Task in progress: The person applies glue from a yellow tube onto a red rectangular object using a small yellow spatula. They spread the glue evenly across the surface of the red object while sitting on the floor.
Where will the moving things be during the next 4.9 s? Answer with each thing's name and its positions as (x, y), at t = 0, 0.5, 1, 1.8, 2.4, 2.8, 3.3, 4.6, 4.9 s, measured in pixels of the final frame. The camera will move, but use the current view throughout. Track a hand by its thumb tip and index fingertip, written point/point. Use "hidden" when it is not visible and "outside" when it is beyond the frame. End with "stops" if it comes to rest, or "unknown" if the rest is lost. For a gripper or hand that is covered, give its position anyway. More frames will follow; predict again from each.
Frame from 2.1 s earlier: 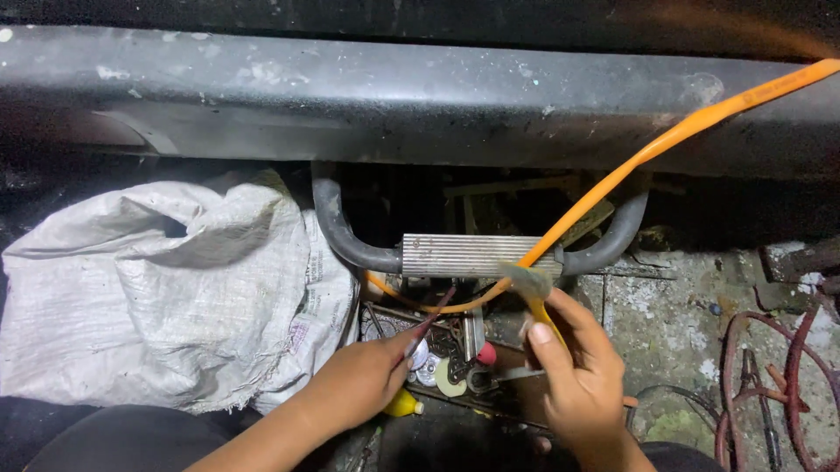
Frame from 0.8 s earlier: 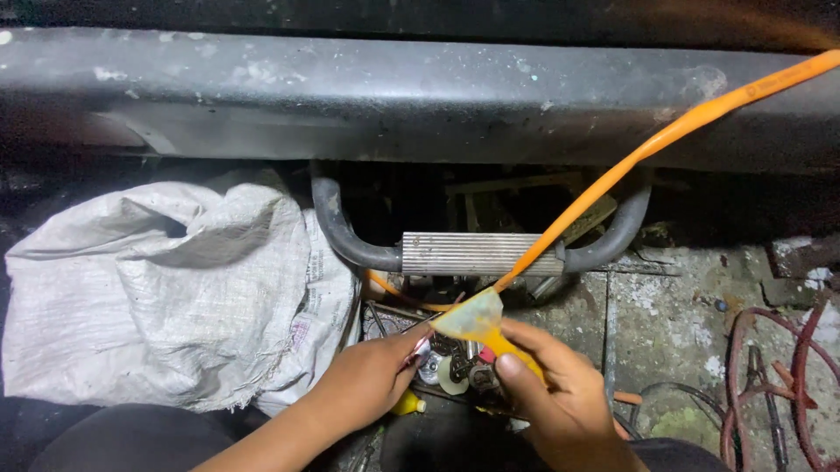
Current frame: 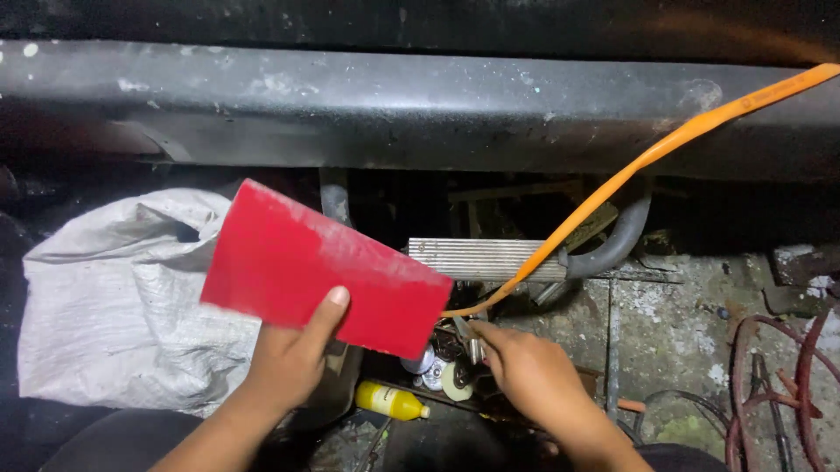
red rectangular board: (325, 270) (340, 280) (363, 298) (438, 363) (415, 363) (421, 367) (424, 369) (414, 368) (409, 370)
small yellow spatula: (472, 336) (490, 306) (471, 314) (482, 301) (461, 342) (463, 344) (467, 353) (475, 365) (469, 359)
left hand: (338, 293)/(343, 270) (349, 298)/(362, 280) (368, 312)/(380, 295) (428, 360)/(442, 355) (408, 350)/(420, 324) (416, 354)/(427, 334) (418, 355)/(427, 345) (415, 369)/(416, 339) (413, 371)/(411, 342)
right hand: (489, 351)/(469, 320) (513, 314)/(501, 318) (483, 322)/(480, 324) (500, 327)/(489, 298) (481, 354)/(465, 337) (472, 344)/(457, 329) (463, 334)/(449, 358) (466, 343)/(443, 375) (462, 339)/(451, 374)

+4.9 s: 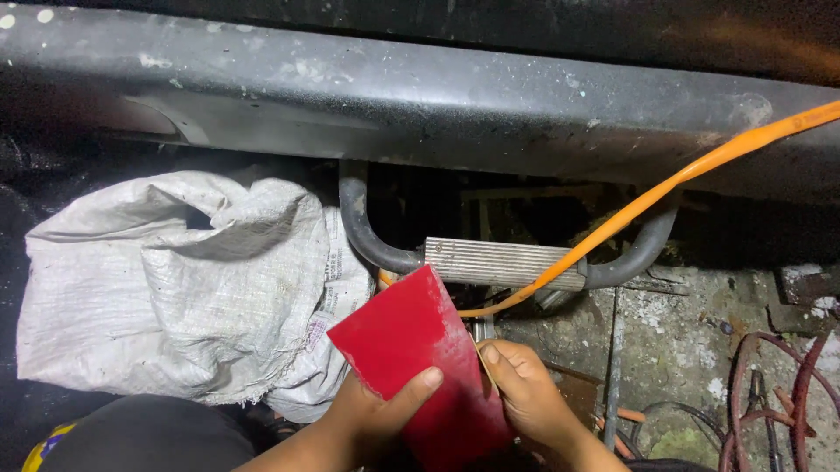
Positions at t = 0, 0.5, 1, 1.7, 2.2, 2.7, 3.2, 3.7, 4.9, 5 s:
red rectangular board: (427, 375) (422, 370) (421, 373) (432, 389) (438, 393) (441, 395) (467, 432) (402, 327) (446, 380) (452, 379)
small yellow spatula: (487, 366) (478, 362) (478, 358) (476, 355) (474, 353) (474, 350) (462, 351) (503, 346) (493, 337) (500, 333)
left hand: (432, 376)/(428, 346) (434, 377)/(432, 356) (438, 385)/(427, 389) (443, 389)/(434, 389) (442, 393)/(463, 359) (443, 391)/(466, 357) (447, 402)/(481, 382) (416, 335)/(418, 317) (456, 394)/(456, 384) (462, 403)/(460, 399)
right hand: (481, 345)/(467, 380) (477, 342)/(470, 379) (478, 339)/(474, 382) (476, 338)/(471, 375) (471, 337)/(463, 375) (471, 335)/(464, 375) (468, 335)/(463, 368) (511, 323)/(495, 349) (500, 329)/(486, 336) (509, 326)/(498, 337)

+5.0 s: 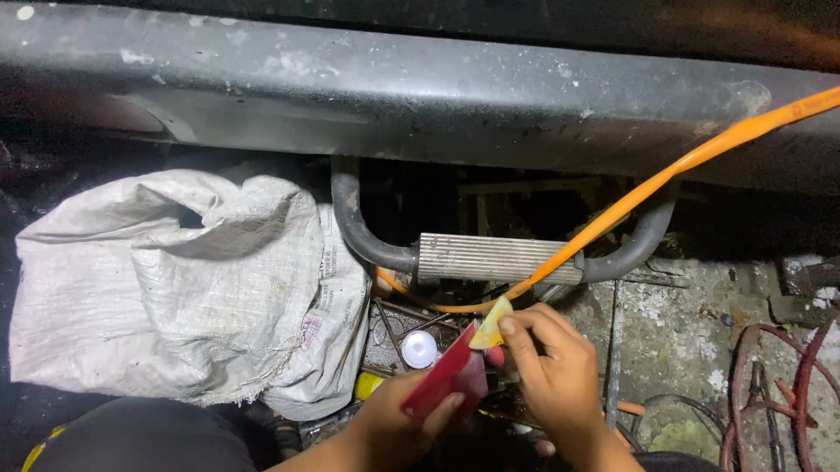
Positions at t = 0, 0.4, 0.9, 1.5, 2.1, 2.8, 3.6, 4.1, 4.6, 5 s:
red rectangular board: (449, 376) (435, 354) (420, 343) (424, 349) (405, 331) (417, 333) (397, 310) (386, 299) (372, 292) (363, 282)
small yellow spatula: (496, 330) (513, 313) (487, 332) (486, 320) (491, 323) (494, 322) (518, 313) (488, 316) (496, 319) (525, 300)
left hand: (459, 401)/(457, 397) (433, 345)/(438, 336) (417, 330)/(427, 317) (432, 355)/(434, 332) (428, 348)/(424, 322) (433, 348)/(436, 330) (391, 303)/(400, 295) (391, 304)/(392, 286) (370, 283)/(371, 268) (367, 285)/(366, 269)
right hand: (505, 323)/(495, 334) (528, 327)/(510, 306) (496, 341)/(478, 318) (503, 333)/(482, 308) (498, 333)/(490, 315) (500, 333)/(487, 310) (529, 331)/(531, 297) (504, 334)/(491, 303) (517, 335)/(501, 304) (532, 317)/(515, 297)

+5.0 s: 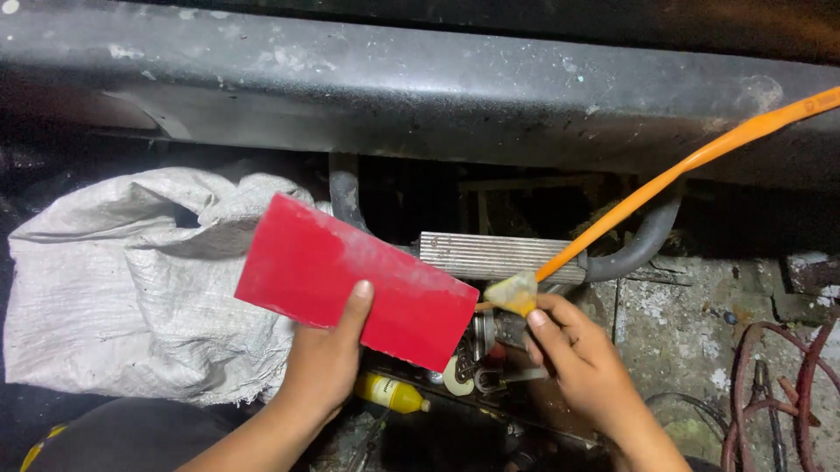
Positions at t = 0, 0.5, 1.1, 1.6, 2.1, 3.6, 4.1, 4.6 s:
red rectangular board: (357, 283) (381, 301) (391, 310) (396, 313) (396, 314) (413, 327) (377, 369) (441, 356)
small yellow spatula: (522, 302) (498, 331) (493, 348) (487, 360) (513, 324) (475, 319) (490, 310) (537, 325)
left hand: (361, 287)/(360, 270) (388, 305)/(392, 288) (401, 316)/(407, 305) (408, 322)/(414, 318) (404, 316)/(411, 306) (419, 332)/(426, 311) (396, 352)/(409, 307) (433, 383)/(436, 374)
right hand: (530, 319)/(512, 298) (507, 329)/(489, 334) (496, 339)/(494, 368) (499, 335)/(515, 378) (508, 343)/(499, 299) (501, 350)/(477, 319) (499, 333)/(490, 305) (541, 350)/(542, 313)

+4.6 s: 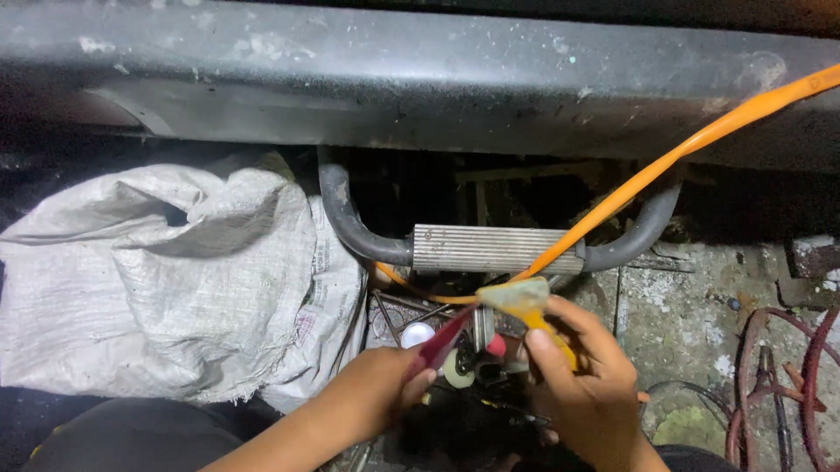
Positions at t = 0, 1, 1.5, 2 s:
red rectangular board: (437, 347) (443, 367) (430, 366) (314, 313)
small yellow spatula: (532, 313) (475, 321) (537, 307) (466, 332)
left hand: (429, 374)/(432, 365) (403, 358)/(437, 318) (435, 380)/(422, 389) (360, 323)/(369, 293)
right hand: (536, 339)/(537, 301) (482, 334)/(469, 314) (545, 341)/(543, 300) (484, 350)/(468, 327)

